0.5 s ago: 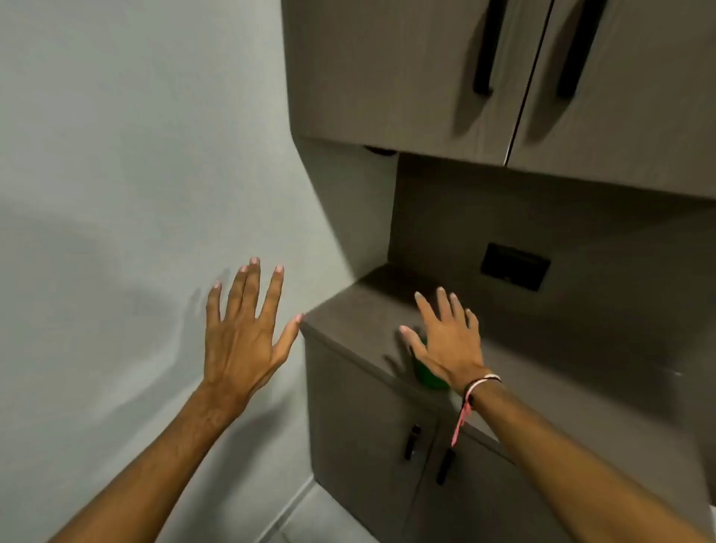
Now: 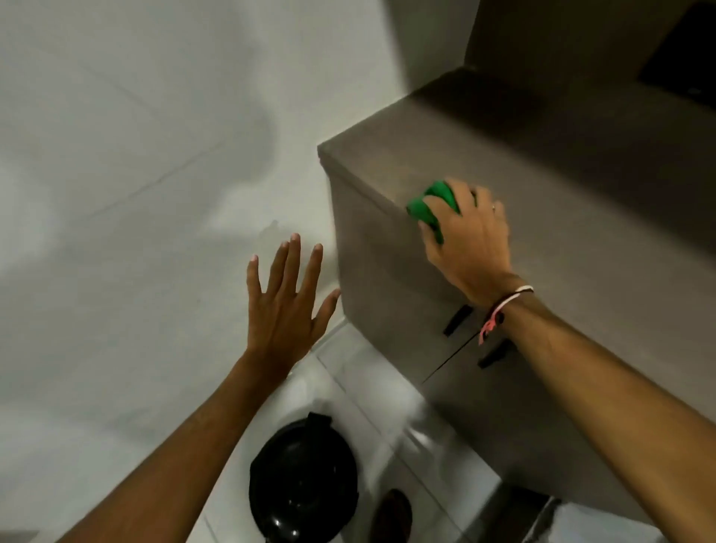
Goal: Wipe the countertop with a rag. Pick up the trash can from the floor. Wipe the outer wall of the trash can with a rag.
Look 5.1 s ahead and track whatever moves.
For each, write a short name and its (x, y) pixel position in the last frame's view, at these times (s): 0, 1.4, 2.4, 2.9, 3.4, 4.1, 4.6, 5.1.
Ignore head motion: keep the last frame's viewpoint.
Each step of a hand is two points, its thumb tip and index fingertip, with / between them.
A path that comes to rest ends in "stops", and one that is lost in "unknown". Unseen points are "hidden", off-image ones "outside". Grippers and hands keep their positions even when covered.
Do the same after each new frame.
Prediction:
green rag: (436, 208) (297, 456) (300, 451) (315, 477) (330, 504) (275, 509) (335, 481) (316, 469)
black pedal trash can: (303, 481) (276, 523) (276, 527) (277, 531) (279, 535) (281, 534) (286, 531) (274, 537)
left hand: (335, 290)/(313, 251) (254, 516)/(245, 489) (244, 520)/(236, 495) unknown
right hand: (424, 222)/(428, 204) (290, 455)/(293, 449) (293, 450)/(297, 441) unknown

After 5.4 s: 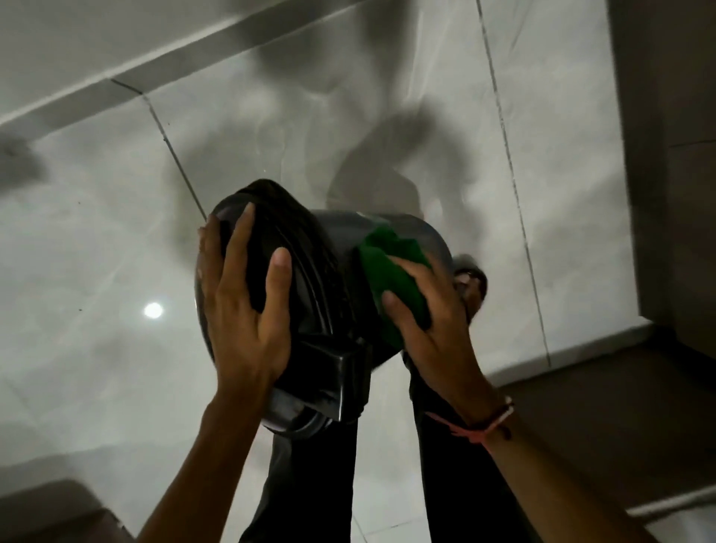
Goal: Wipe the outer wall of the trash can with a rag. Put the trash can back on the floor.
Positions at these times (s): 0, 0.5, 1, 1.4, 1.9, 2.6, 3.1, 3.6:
green rag: (393, 275) (359, 310) (346, 301) (309, 228) (353, 223) (503, 220) outside hidden
black pedal trash can: (319, 302) (320, 322) (316, 332) (318, 333) (314, 334) (340, 312) (413, 197) hidden
left hand: (275, 254)/(247, 208) (271, 306)/(245, 254) (269, 326)/(251, 265) (278, 328)/(251, 268) (294, 341)/(285, 279) (397, 283)/(343, 273) (413, 33)/(340, 44) unknown
right hand: (381, 289)/(377, 257) (344, 320)/(343, 274) (327, 307)/(327, 265) (294, 221)/(287, 219) (344, 218)/(338, 210) (533, 219)/(499, 201) unknown

